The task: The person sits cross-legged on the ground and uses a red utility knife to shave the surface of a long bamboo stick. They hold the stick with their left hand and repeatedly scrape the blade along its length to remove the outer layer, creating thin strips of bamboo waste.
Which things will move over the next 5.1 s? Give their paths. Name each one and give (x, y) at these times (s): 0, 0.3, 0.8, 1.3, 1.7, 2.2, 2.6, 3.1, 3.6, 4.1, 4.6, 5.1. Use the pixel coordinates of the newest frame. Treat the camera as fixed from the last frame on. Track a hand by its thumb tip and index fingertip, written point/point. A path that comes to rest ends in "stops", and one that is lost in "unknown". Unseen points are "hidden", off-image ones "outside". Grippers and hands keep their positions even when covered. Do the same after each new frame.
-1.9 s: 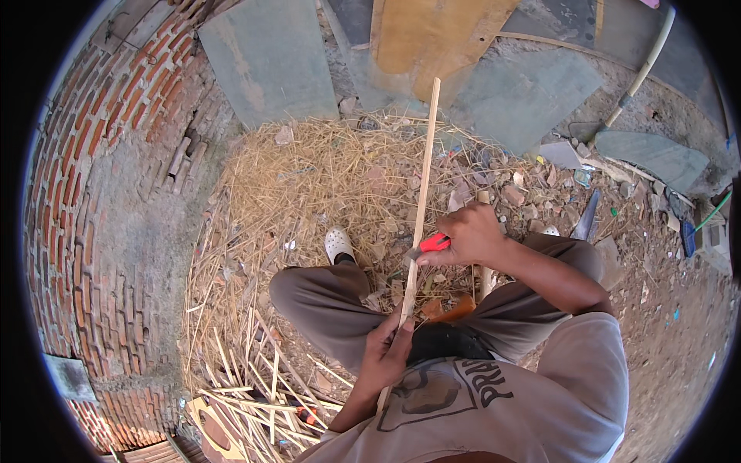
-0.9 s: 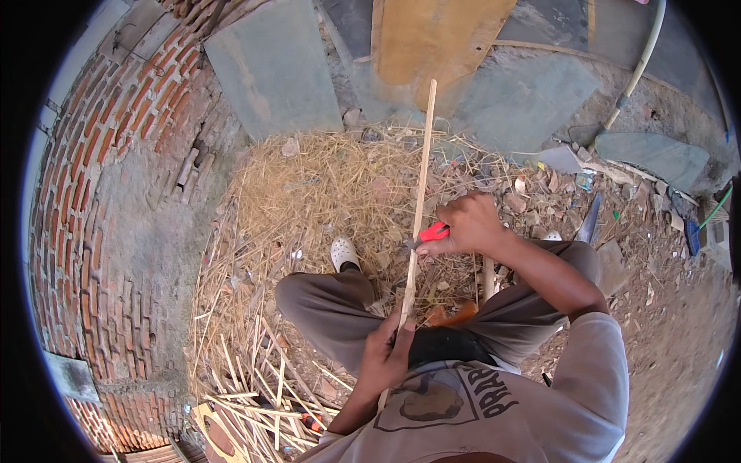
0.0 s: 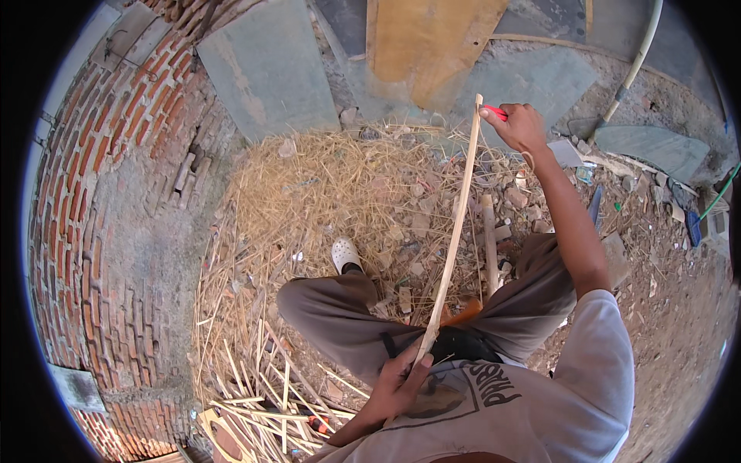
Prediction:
long bamboo stick: (450, 260) (467, 269) (406, 248) (411, 255) (433, 259) (460, 273) (404, 256) (411, 249) (418, 251) (417, 255) (447, 268) (411, 255)
red utility knife: (494, 112) (521, 101) (427, 263) (432, 231) (466, 154) (510, 110) (460, 169) (430, 244) (435, 242) (438, 230) (495, 129) (439, 239)
left hand: (428, 359)/(430, 333) (422, 369)/(429, 349) (401, 320)/(404, 303) (407, 321)/(399, 297) (421, 337)/(412, 311) (425, 366)/(425, 340) (400, 323)/(407, 307) (409, 318)/(401, 294) (410, 324)/(403, 301) (409, 324)/(403, 302) (423, 356)/(419, 331) (406, 329)/(408, 306)
right hand: (475, 117)/(501, 126) (499, 95)/(519, 116) (417, 279)/(446, 252) (419, 252)/(455, 227) (449, 162)/(479, 163) (498, 109)/(517, 120) (450, 174)/(473, 177) (419, 262)/(452, 237) (423, 255)/(457, 232) (426, 248)/(457, 225) (480, 128)/(505, 143) (426, 252)/(458, 233)

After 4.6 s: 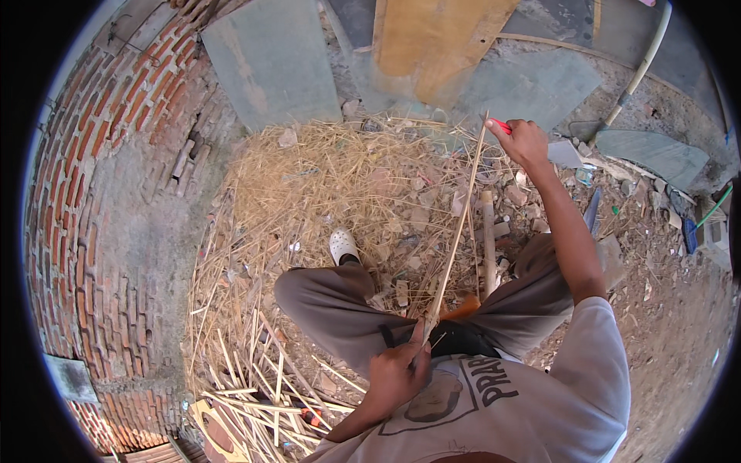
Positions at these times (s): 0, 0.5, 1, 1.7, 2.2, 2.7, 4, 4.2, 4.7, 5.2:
long bamboo stick: (450, 260) (415, 246) (423, 246) (468, 268) (416, 242) (425, 247) (416, 255) (412, 252) (420, 257) (461, 272)
red utility knife: (500, 126) (443, 232) (443, 218) (525, 110) (437, 240) (447, 209) (442, 210) (431, 244) (447, 208) hidden
left hand: (424, 348)/(420, 322) (408, 320)/(410, 298) (417, 314)/(413, 290) (426, 363)/(432, 340) (410, 319)/(413, 300) (418, 325)/(415, 305) (396, 311)/(416, 309) (393, 309)/(408, 308) (397, 317)/(414, 320) (406, 351)/(420, 368)
right hand: (486, 124)/(509, 140) (430, 243)/(462, 226) (429, 242)/(465, 221) (509, 98)/(524, 127) (426, 256)/(459, 230) (433, 230)/(468, 212) (426, 236)/(457, 222) (421, 262)/(451, 239) (430, 229)/(459, 214) (501, 109)/(514, 132)

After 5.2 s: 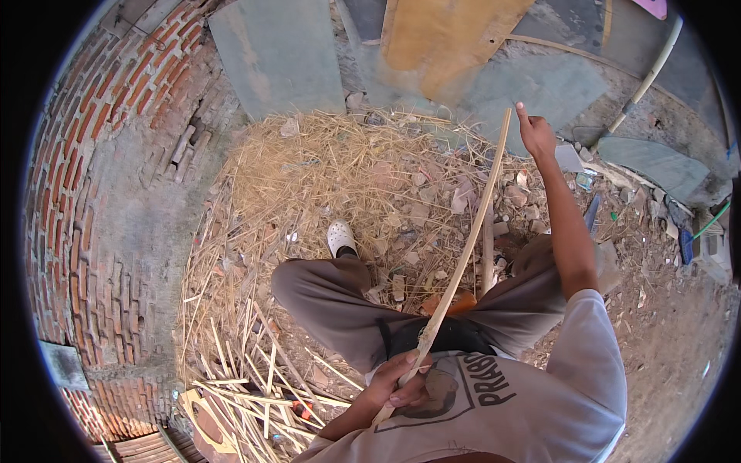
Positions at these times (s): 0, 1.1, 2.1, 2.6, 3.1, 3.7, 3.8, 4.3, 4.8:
long bamboo stick: (462, 266) (421, 240) (412, 261) (415, 239) (440, 249) (405, 253) (409, 246) (445, 254) (412, 242)
red utility knife: hidden (443, 220) (486, 140) (437, 231) (482, 143) (470, 166) (436, 234) (483, 148) (432, 244)
left hand: (405, 344)/(418, 362) (411, 299)/(418, 313) (399, 335)/(403, 347) (407, 301)/(413, 316) (426, 334)/(426, 337) (396, 325)/(403, 335) (399, 313)/(407, 324) (429, 319)/(432, 333) (400, 300)/(413, 312)
right hand: (506, 108)/(518, 132) (430, 229)/(463, 210) (473, 137)/(491, 160) (423, 251)/(455, 229) (465, 146)/(487, 153) (455, 172)/(475, 176) (421, 257)/(447, 231) (466, 150)/(491, 163) (423, 266)/(455, 236)

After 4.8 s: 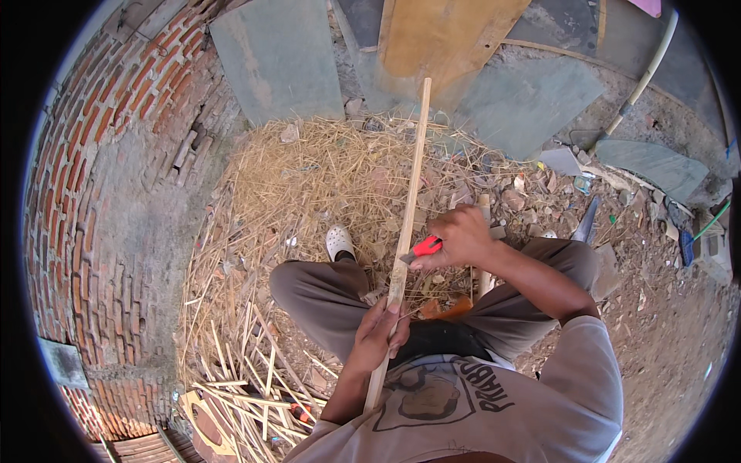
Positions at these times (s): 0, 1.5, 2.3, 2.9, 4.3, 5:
long bamboo stick: (404, 245) (414, 256) (413, 249) (412, 256) (426, 258) (460, 283)
red utility knife: (425, 248) (455, 189) (445, 203) (447, 185) (462, 172) (444, 206)
left hand: (392, 302)/(405, 314) (396, 326)/(403, 341) (393, 306)/(402, 324) (395, 310)/(406, 326) (414, 329)/(417, 336) (422, 371)/(425, 376)
right hand: (416, 269)/(448, 240) (441, 197)/(465, 196) (425, 223)/(457, 211) (428, 193)/(458, 192) (443, 176)/(470, 180) (521, 101)/(526, 133)

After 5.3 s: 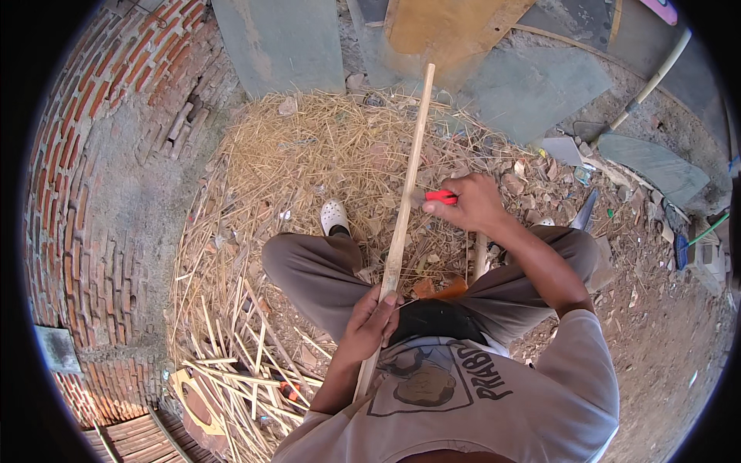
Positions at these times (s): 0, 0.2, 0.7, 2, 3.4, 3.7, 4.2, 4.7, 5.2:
long bamboo stick: (401, 231) (401, 225) (412, 229) (402, 237) (448, 254) (417, 241) (410, 233) (405, 237) (428, 248)
red utility knife: (439, 197) (422, 233) (439, 181) (452, 190) hidden hidden (433, 205) (423, 231) (474, 138)
left hand: (391, 294)/(402, 303) (391, 284)/(402, 293) (407, 291)/(409, 297) (395, 300)/(404, 295) (423, 336)/(425, 312) (403, 322)/(405, 295) (401, 298)/(398, 272) (396, 304)/(391, 277) (408, 321)/(402, 288)
right hand: (423, 210)/(450, 202) (408, 254)/(438, 231) (423, 193)/(453, 184) (435, 201)/(458, 195) (502, 103)/(516, 129) (482, 116)/(492, 142) (416, 219)/(451, 207) (407, 251)/(440, 231) (455, 139)/(487, 152)

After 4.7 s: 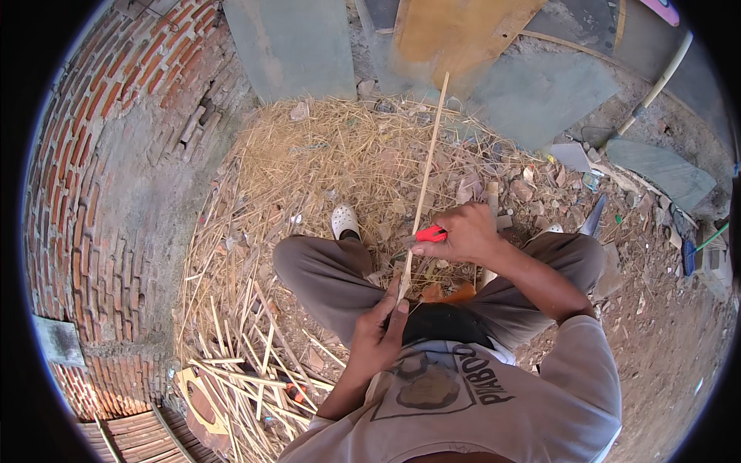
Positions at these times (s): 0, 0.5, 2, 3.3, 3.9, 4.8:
long bamboo stick: (412, 241) (434, 251) (426, 233) (410, 236) (442, 257) (417, 232)
red utility knife: (430, 235) (481, 144) (464, 164) (432, 221) (507, 126) (436, 214)
left hand: (402, 306)/(398, 280) (413, 323)/(409, 291) (408, 311)/(402, 271) (403, 296)/(396, 270) (416, 332)/(412, 305) (406, 300)/(406, 277)
right hand: (414, 255)/(447, 235) (462, 145)/(493, 158) (450, 172)/(479, 172) (420, 238)/(453, 223) (492, 119)/(513, 140) (423, 225)/(456, 213)

